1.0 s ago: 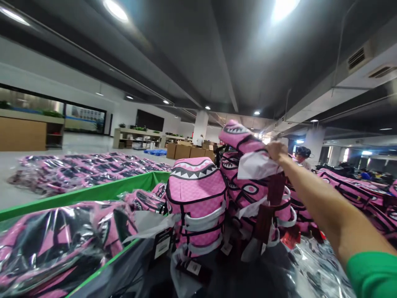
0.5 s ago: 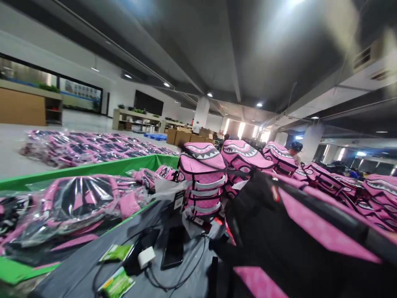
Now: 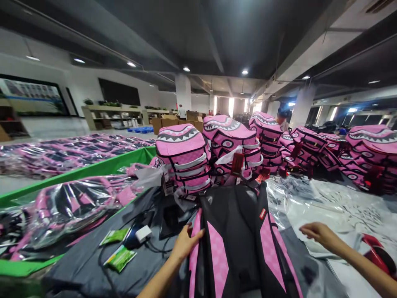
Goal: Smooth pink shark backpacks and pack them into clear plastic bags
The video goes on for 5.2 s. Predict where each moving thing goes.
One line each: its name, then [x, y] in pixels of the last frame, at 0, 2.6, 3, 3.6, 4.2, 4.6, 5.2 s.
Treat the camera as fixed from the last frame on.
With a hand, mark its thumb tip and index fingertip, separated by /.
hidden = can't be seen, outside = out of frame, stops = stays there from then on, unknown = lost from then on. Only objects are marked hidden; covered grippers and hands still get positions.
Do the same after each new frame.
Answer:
pink shark backpack: [239, 244] [235, 230] [234, 233] [230, 232] [239, 238] [239, 233] [238, 231]
left hand: [203, 226]/[196, 225] [197, 192]/[190, 198] [190, 196]/[190, 204] [172, 190]/[172, 203] [205, 172]/[200, 176] [230, 190]/[224, 189] [250, 199]/[253, 196]
right hand: [292, 229]/[301, 240] [221, 212]/[218, 211] [192, 206]/[197, 206] [194, 201]/[196, 203] [218, 210]/[217, 211] unknown

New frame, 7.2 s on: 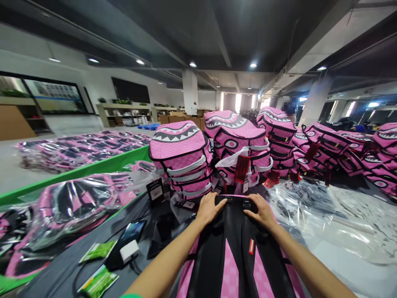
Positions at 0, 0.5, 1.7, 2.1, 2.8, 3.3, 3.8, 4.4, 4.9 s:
pink shark backpack: [236, 252] [243, 285] [241, 281] [240, 238] [237, 250] [234, 259] [233, 266] [239, 269] [239, 251]
left hand: [223, 199]/[217, 194] [226, 231]/[226, 218] [249, 229]/[244, 216] [236, 217]/[239, 212] unknown
right hand: [244, 209]/[245, 198] [254, 234]/[250, 222] [260, 207]/[258, 198] [242, 256]/[233, 246] [251, 218]/[240, 214] outside outside [264, 221]/[260, 215] [300, 196]/[296, 197]

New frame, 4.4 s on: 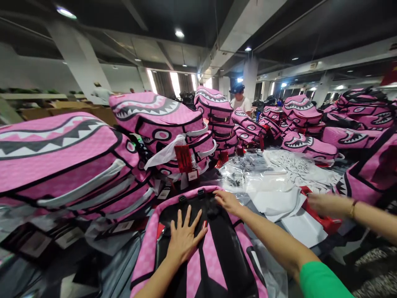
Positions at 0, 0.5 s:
pink shark backpack: [202, 252] [199, 238]
right hand: [217, 200]/[214, 197] [243, 167]/[240, 169]

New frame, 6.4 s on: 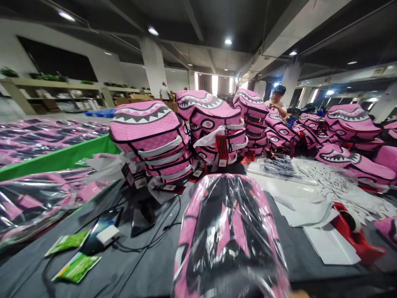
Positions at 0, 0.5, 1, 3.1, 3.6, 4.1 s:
pink shark backpack: hidden [231, 206] [231, 206] [234, 215] [235, 212] [236, 210]
clear plastic bag: hidden [223, 227] [222, 225] [241, 223] [236, 229] [232, 235]

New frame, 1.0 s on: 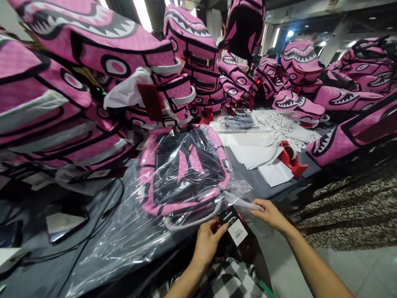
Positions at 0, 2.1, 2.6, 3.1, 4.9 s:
pink shark backpack: [185, 170] [186, 178] [188, 175] [189, 172] [186, 173]
clear plastic bag: [177, 190] [194, 183] [192, 190] [190, 195] [193, 199]
left hand: [230, 224]/[227, 227] [230, 186]/[238, 174] unknown
right hand: [249, 212]/[252, 214] [262, 152]/[254, 157] unknown

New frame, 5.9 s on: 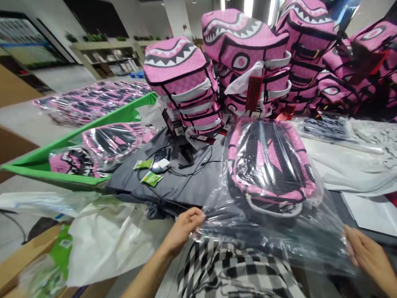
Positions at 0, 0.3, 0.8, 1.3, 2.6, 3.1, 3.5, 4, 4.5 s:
pink shark backpack: [268, 164] [268, 164] [268, 164] [271, 160] [263, 160] [264, 157] [267, 158] [268, 159] [261, 158]
clear plastic bag: [272, 189] [263, 184] [266, 175] [265, 171] [260, 169] [262, 164] [264, 164] [269, 166] [259, 166]
left hand: [204, 213]/[201, 218] [196, 215]/[196, 207] [199, 203]/[202, 205] [258, 197]/[253, 186] [266, 192]/[259, 191] [267, 190]/[259, 195] [269, 190]/[259, 195] [268, 191]/[262, 194] [264, 190]/[262, 196]
right hand: [338, 224]/[338, 234] [348, 242]/[350, 231] [373, 231]/[352, 230] [353, 208]/[336, 213] [344, 202]/[337, 209] outside outside [325, 203]/[327, 204] [283, 191]/[287, 183]

